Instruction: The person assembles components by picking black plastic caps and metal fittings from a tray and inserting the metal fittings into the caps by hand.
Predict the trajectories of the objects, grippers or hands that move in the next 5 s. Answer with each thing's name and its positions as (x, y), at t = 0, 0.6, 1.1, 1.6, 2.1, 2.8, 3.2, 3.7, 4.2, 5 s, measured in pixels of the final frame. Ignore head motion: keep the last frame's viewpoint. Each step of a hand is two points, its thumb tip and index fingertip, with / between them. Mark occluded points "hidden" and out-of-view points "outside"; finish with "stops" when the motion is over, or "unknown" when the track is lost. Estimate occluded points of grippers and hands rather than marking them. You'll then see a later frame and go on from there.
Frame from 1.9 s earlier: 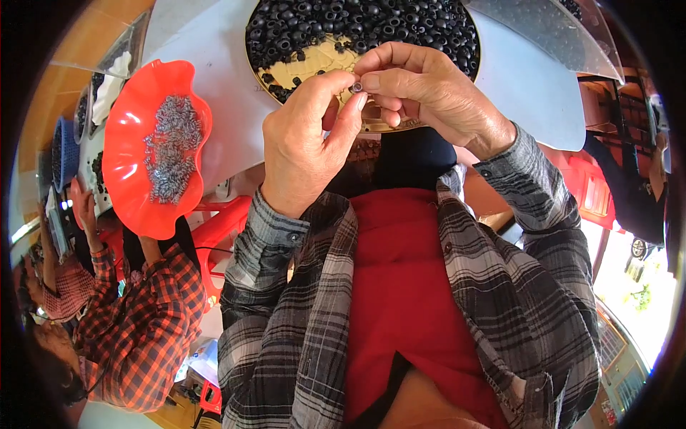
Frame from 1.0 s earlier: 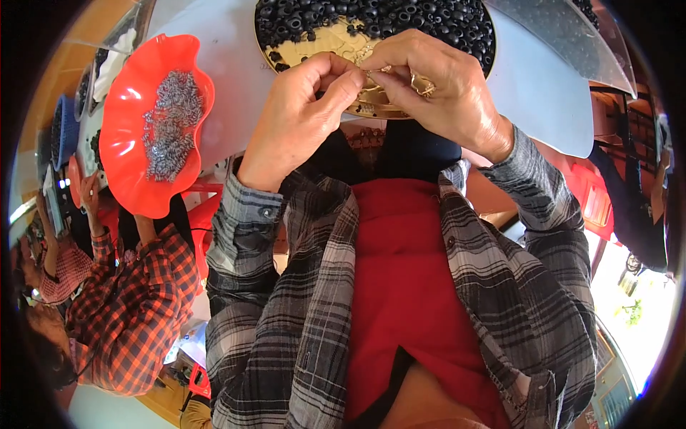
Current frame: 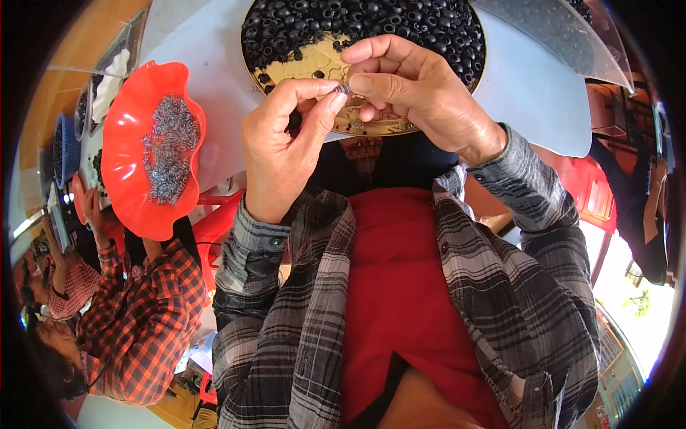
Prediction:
black plastic cap: (294, 123) hidden hidden (300, 123) (300, 109) hidden hidden hidden hidden hidden
left hand: (337, 98)/(334, 85) (337, 91)/(346, 95) (323, 86)/(347, 107) (340, 93)/(339, 86) (339, 90)/(336, 83) (341, 100)/(341, 85) (332, 93)/(340, 106) (316, 85)/(310, 84) (308, 92)/(302, 89) (318, 110)/(330, 92)
right hand: (361, 82)/(344, 64) (361, 86)/(350, 48) (359, 94)/(345, 57) (367, 85)/(351, 47) (362, 89)/(338, 53) (363, 81)/(346, 49) (358, 97)/(336, 44) (377, 82)/(360, 57) (412, 116)/(406, 106) (404, 88)/(393, 76)

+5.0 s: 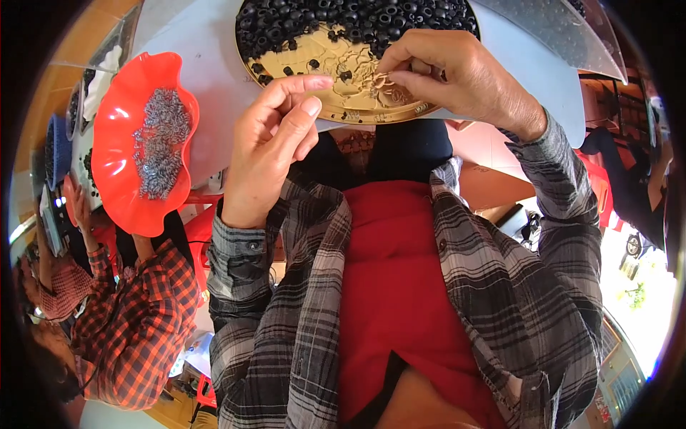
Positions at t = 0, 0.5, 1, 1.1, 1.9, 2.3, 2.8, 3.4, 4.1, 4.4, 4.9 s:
small metal spring: hidden (379, 63) (373, 66) (374, 68) (363, 72) (374, 69) (389, 66) (401, 63) (389, 52) (386, 60) (397, 46)
black plastic cap: hidden (292, 112) (318, 92) (318, 90) (335, 75) (331, 73) (365, 70) (376, 76) (360, 56) (368, 61) (357, 56)
left hand: (316, 100)/(328, 83) (298, 115)/(317, 64) (311, 98)/(318, 58) (319, 96)/(322, 60) (333, 82)/(336, 58) (332, 88)/(329, 60) (368, 87)/(363, 53) (352, 66)/(377, 55) (345, 65)/(346, 41) (366, 70)/(355, 40) (350, 66)/(349, 35)
right hand: (404, 80)/(392, 67) (392, 63)/(382, 51) (385, 61)/(371, 55) (385, 59)/(370, 56) (378, 62)/(360, 62) outside (402, 58)/(383, 54) (416, 59)/(395, 50) (405, 53)/(393, 39) (403, 61)/(387, 47) (417, 47)/(397, 36)

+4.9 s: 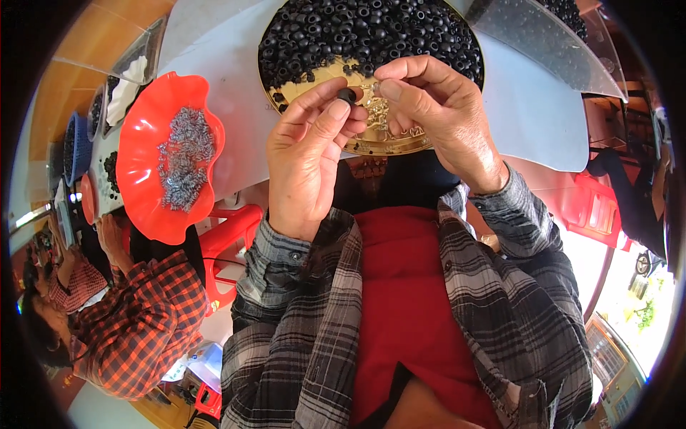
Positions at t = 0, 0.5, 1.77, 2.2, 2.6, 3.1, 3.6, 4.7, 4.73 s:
black plastic cap: (346, 97) (363, 108) (353, 170) (336, 156) (336, 156) (336, 145) (336, 123) (362, 116) (359, 117)
small black plastic insert: hidden hidden hidden hidden hidden (368, 104) (353, 98) hidden hidden
left hand: (339, 105)/(341, 78) (354, 120)/(355, 92) (349, 180)/(350, 157) (332, 164)/(333, 143) (330, 163)/(331, 143) (330, 154)/(333, 131) (333, 130)/(332, 108) (355, 121)/(356, 107) (355, 122)/(356, 108)
right hand: (391, 87)/(378, 78) (382, 107)/(374, 94) (369, 111)/(371, 103) (369, 117)/(373, 109) (362, 114)/(368, 104) (376, 111)/(363, 100) (362, 96)/(353, 88) (378, 114)/(371, 102) (379, 115)/(373, 103)

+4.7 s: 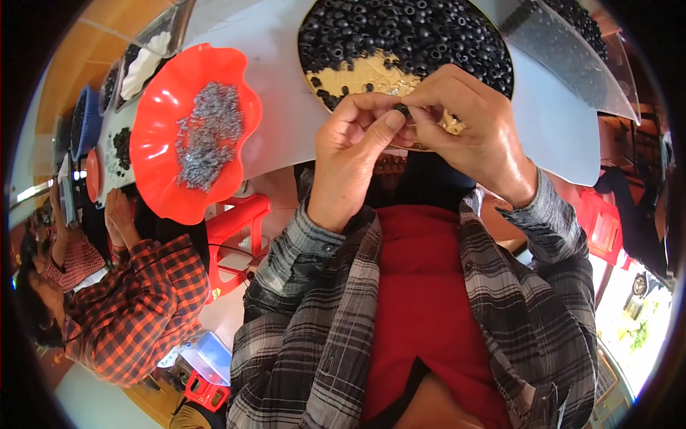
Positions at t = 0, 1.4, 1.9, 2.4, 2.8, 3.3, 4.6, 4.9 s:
black plastic cap: (400, 110) (414, 139) hidden hidden hidden hidden hidden hidden
black plastic cap: hidden hidden hidden hidden hidden (416, 116) (351, 142) (354, 132)
left hand: (394, 114)/(395, 100) (414, 147)/(428, 117) (340, 120)/(339, 84) (320, 137)/(320, 112) (339, 140)/(344, 117) (389, 133)/(397, 108) (355, 154)/(349, 128) (354, 144)/(346, 118)
right hand: (420, 111)/(418, 98) (431, 142)/(412, 139) (588, 25)/(587, 10) (435, 77)/(436, 72) (432, 98)/(433, 90) (423, 119)/(404, 82) (392, 101)/(393, 91) (392, 102)/(393, 95)

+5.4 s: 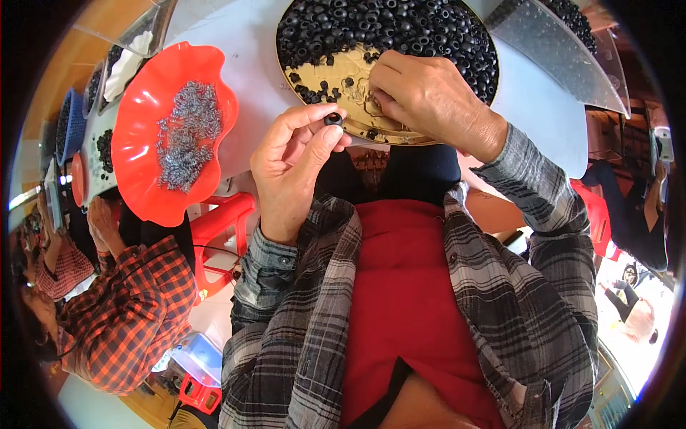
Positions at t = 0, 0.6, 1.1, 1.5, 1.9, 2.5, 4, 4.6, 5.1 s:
black plastic cap: (333, 120) (356, 114) (373, 132) (344, 135) (339, 118) (358, 120) (362, 109) (389, 126) (378, 109)
small metal spring: hidden (377, 112) (360, 125) (347, 135) (342, 118) (363, 120) hidden hidden hidden
small black plastic insert: hidden hidden hidden (350, 84) (355, 83) (367, 84) hidden (403, 122) (389, 105)
left hand: (335, 131)/(331, 105) (355, 127)/(350, 103) (370, 144)/(369, 121) (344, 148)/(340, 122) (340, 132)/(334, 103) (358, 133)/(351, 104) (361, 120)/(359, 98) (388, 132)/(387, 103) (378, 121)/(376, 96)
right hand: (388, 95)/(386, 85) (390, 106)/(380, 97) (385, 123)/(380, 117) (358, 85)/(359, 73) (367, 83)/(357, 76) (372, 89)/(364, 84) (384, 108)/(379, 97) (413, 116)/(383, 127) (402, 102)/(390, 109)

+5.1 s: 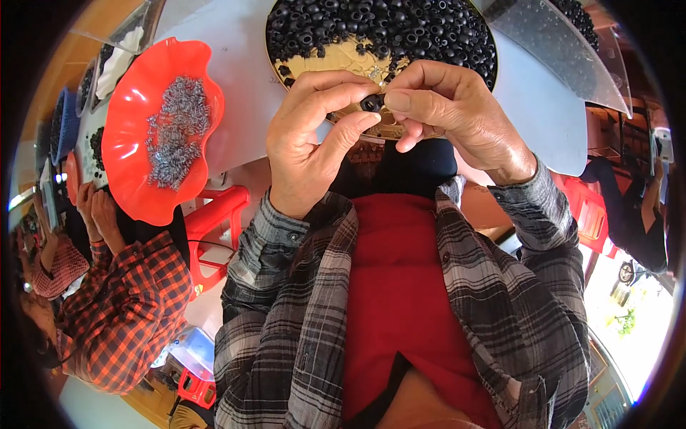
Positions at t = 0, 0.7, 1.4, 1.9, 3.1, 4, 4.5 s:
black plastic cap: (370, 103) (372, 108) (384, 128) (382, 104) (373, 94) (372, 94) (365, 90)
small black plastic insert: (382, 100) (384, 104) (399, 124) hidden hidden hidden (379, 84)
left hand: (370, 116)/(368, 90) (372, 122)/(370, 96) (386, 133)/(394, 108) (378, 109)/(388, 89) (373, 108)/(368, 82) (366, 104)/(372, 81) (364, 104)/(359, 80)
right hand: (396, 97)/(383, 103) (398, 97)/(388, 111) (413, 109)/(385, 139) (403, 90)/(388, 118) (396, 94)/(390, 93) (384, 94)/(384, 87) (392, 83)/(382, 78)

